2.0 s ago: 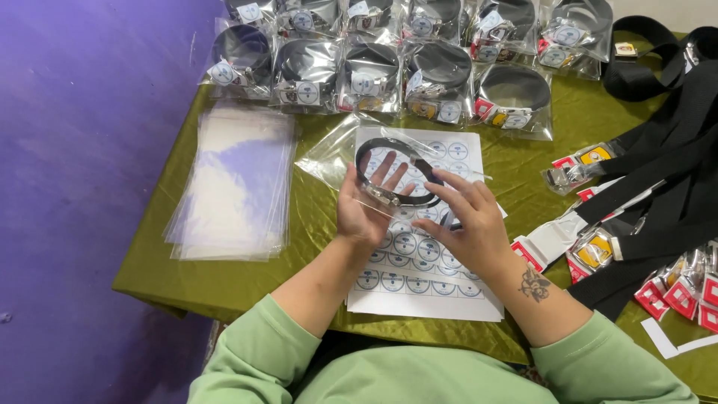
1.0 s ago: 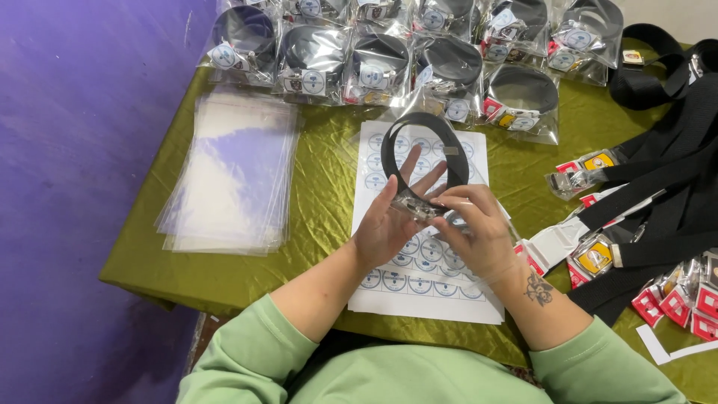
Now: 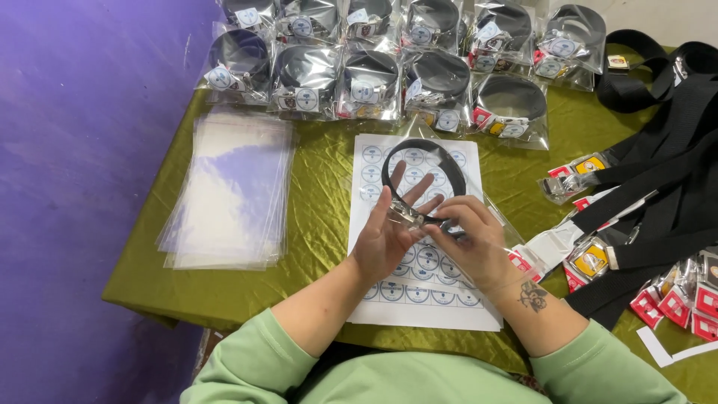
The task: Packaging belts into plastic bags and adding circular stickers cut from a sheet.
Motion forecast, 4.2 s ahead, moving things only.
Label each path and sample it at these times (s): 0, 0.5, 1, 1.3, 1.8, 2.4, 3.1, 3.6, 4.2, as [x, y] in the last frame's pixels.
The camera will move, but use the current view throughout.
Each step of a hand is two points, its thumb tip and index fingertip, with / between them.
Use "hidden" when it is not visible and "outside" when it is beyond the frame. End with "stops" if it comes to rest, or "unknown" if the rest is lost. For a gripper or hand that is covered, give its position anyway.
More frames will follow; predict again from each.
coiled black belt: [423, 182] [414, 175] [404, 176] [407, 175] [382, 163] [407, 162] [395, 192] [392, 171] [392, 171]
clear plastic bag: [442, 200] [438, 191] [431, 192] [434, 192] [413, 177] [447, 191] [440, 200] [438, 171] [438, 171]
left hand: [384, 187]/[404, 163] [395, 196]/[408, 165] [390, 188]/[403, 163] [396, 191]/[407, 162] [371, 176]/[381, 152] [329, 175]/[402, 154] [392, 235]/[404, 184] [409, 222]/[405, 212] [389, 236]/[393, 203]
right hand: [423, 222]/[435, 216] [431, 218]/[436, 196] [440, 211]/[436, 199] [441, 212]/[440, 198] [458, 199]/[448, 186] [492, 185]/[461, 168] [452, 195]/[445, 189] [490, 215]/[469, 218] [463, 247]/[457, 233]

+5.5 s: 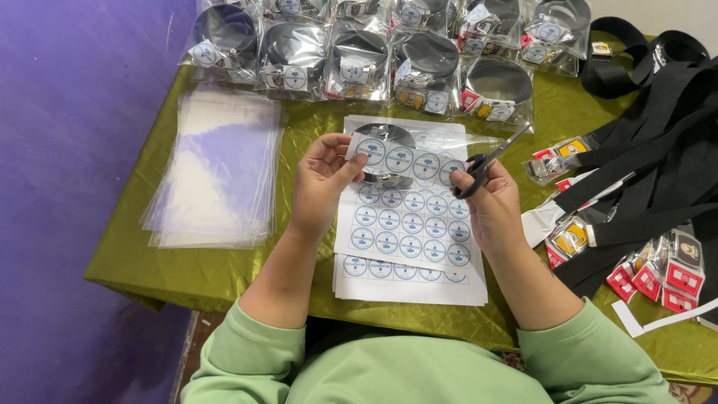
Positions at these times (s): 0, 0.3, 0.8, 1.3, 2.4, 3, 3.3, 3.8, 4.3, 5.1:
black-handled scissors: [484, 167] [478, 170] [447, 186] [415, 210] [414, 203] stops
strip of round stickers: [409, 164] [405, 167] [361, 140] [363, 160] [375, 175] [378, 180] [380, 179] [379, 180] [377, 175] [373, 179]
left hand: [363, 158]/[353, 143] [402, 192]/[397, 180] [381, 147]/[387, 154] [382, 162]/[389, 169] [390, 183]/[390, 175] [393, 189]/[388, 175] [395, 188]/[392, 176] [391, 186]/[391, 174] [391, 179]/[392, 172] [392, 178]/[387, 172]
right hand: [452, 172]/[468, 168] [446, 177]/[463, 173] [424, 197]/[429, 188] [402, 224]/[400, 217] [400, 209]/[390, 204] [400, 205]/[392, 202] [400, 205]/[393, 202] [399, 203]/[393, 204] [398, 205]/[396, 213] [394, 210]/[399, 221]

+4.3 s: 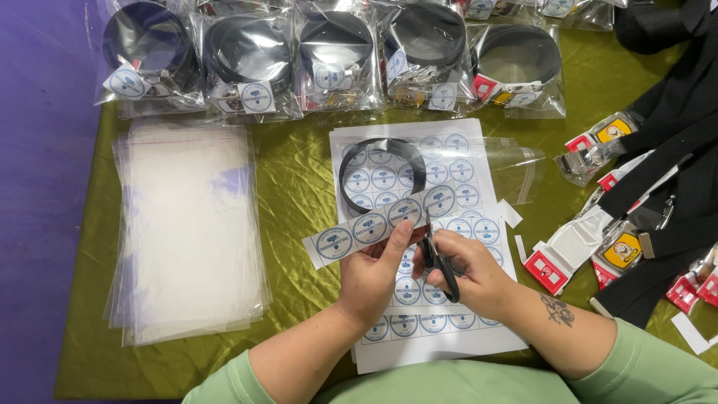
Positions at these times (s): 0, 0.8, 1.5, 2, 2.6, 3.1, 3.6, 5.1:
black-handled scissors: [436, 255] [433, 259] [431, 258] [434, 257] [435, 256] [436, 256] [432, 243] [440, 276]
strip of round stickers: [384, 222] [380, 230] [377, 232] [367, 244] [366, 243] [368, 241] [348, 207] [383, 287]
single round sticker: hidden hidden hidden [440, 208] [440, 208] [440, 208] [440, 208] [515, 191]
left hand: [404, 230]/[401, 211] [404, 230]/[395, 214] [400, 231]/[396, 222] [407, 234]/[402, 232] [406, 230]/[400, 227] [408, 230]/[406, 235] [375, 203]/[372, 191] [372, 230]/[340, 165]
right hand: [421, 277]/[415, 270] [415, 280]/[420, 281] [416, 275]/[425, 281] [418, 279]/[425, 281] [418, 275]/[429, 280] [428, 274]/[430, 278] [433, 268]/[437, 251] [514, 182]/[507, 172]

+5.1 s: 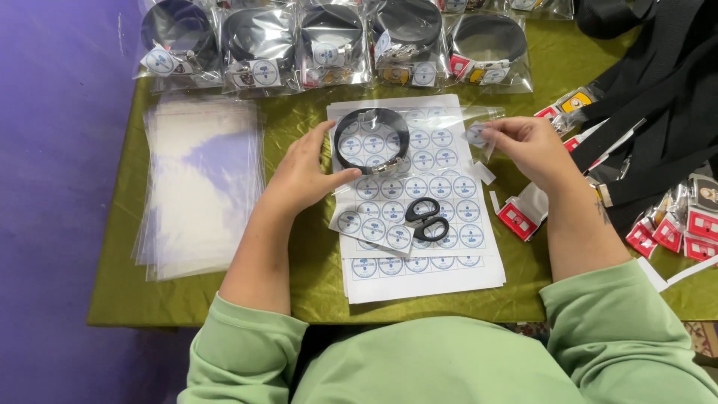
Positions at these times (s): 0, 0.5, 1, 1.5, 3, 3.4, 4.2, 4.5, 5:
coiled black belt: [371, 140] [372, 148] [363, 146] [370, 158] [380, 158] stops
clear plastic bag: [418, 140] [415, 153] [407, 152] [413, 166] [414, 173] [414, 174] [412, 177] stops
single round sticker: [478, 135] [424, 175] [387, 159] [390, 173] [368, 180] [361, 177] [357, 182] stops
left hand: [361, 175]/[334, 124] [372, 197]/[356, 127] [373, 196]/[359, 127] [378, 203]/[372, 133] [387, 202]/[380, 140] stops
right hand: [482, 136]/[477, 130] [434, 174]/[427, 173] [413, 160]/[401, 150] [414, 167]/[403, 166] [391, 172]/[384, 181] [384, 174]/[378, 172] [388, 179]/[372, 175] [396, 175]/[380, 164] [404, 183]/[383, 172]

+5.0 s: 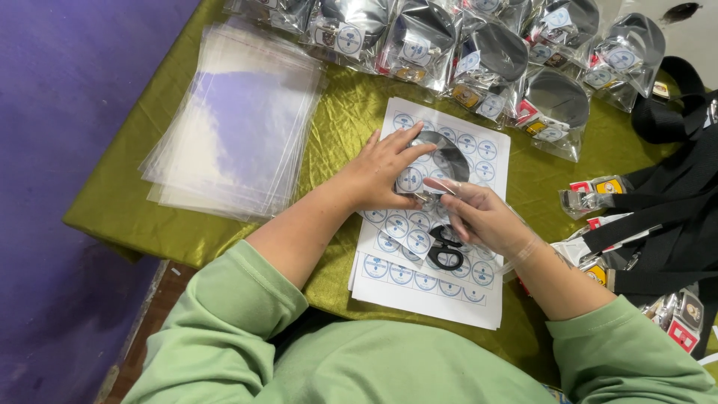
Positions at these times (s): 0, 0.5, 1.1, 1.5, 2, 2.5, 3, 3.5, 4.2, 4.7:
coiled black belt: [431, 167] [429, 166] [428, 165] [429, 165] [429, 164] [429, 163] [423, 162] [424, 163] [421, 154] [420, 174]
clear plastic bag: [455, 200] [455, 198] [453, 196] [454, 197] [452, 196] [452, 195] [449, 195] [450, 196] [454, 182] [459, 174]
single round sticker: [409, 180] [405, 178] [401, 177] [402, 177] [403, 175] [400, 175] [395, 169] [394, 170] [392, 165] [414, 198]
left hand: [419, 211]/[437, 148] [419, 212]/[436, 149] [418, 211]/[437, 148] [417, 210]/[436, 147] [416, 211]/[436, 143] [415, 210]/[436, 143] [400, 202]/[419, 127] [401, 198]/[430, 147] [397, 187]/[417, 150] [420, 150]/[407, 122]
right hand: [446, 198]/[428, 180] [437, 195]/[418, 177] [433, 191]/[414, 177] [434, 193]/[416, 179] [434, 190]/[416, 174] [430, 192]/[409, 178] [433, 188]/[411, 173] [433, 187]/[409, 176] [505, 224]/[485, 201] [531, 212]/[528, 198]

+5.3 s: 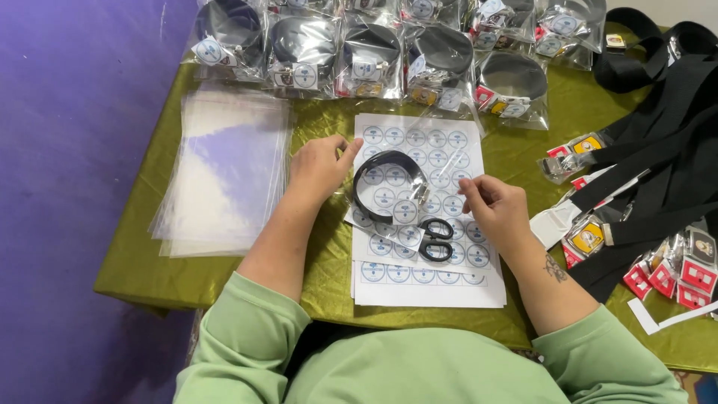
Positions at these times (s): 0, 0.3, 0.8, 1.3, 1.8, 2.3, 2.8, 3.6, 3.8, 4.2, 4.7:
coiled black belt: [389, 186] [389, 189] [388, 192] [394, 196] [417, 164] [419, 172] [415, 175] [414, 180] [414, 181] [411, 183] [424, 166]
clear plastic bag: [412, 160] [408, 167] [407, 168] [407, 160] [448, 121] [450, 135] [445, 139] [435, 156] [427, 155] [420, 174] [430, 163]
single round sticker: [405, 211] [407, 214] [410, 215] [418, 218] [432, 190] [431, 194] [427, 195] [425, 198] [425, 200] [423, 202] [428, 198]
left hand: [361, 142]/[347, 158] [370, 154]/[364, 156] [371, 156]/[364, 161] [373, 151]/[374, 153] [375, 133]/[383, 131] [387, 145]/[388, 143] [377, 137]/[382, 142] [375, 139]/[372, 149] [371, 137]/[364, 154] [367, 141]/[357, 164] [403, 181]/[395, 132]
right hand: [462, 181]/[460, 199] [452, 186]/[451, 200] [444, 184]/[444, 184] [446, 176]/[450, 165] [487, 155]/[500, 140] [483, 159]/[484, 151] [489, 158]/[481, 158] [487, 163]/[489, 160] [487, 165]/[504, 142] [483, 169]/[481, 161] [492, 150]/[489, 152]

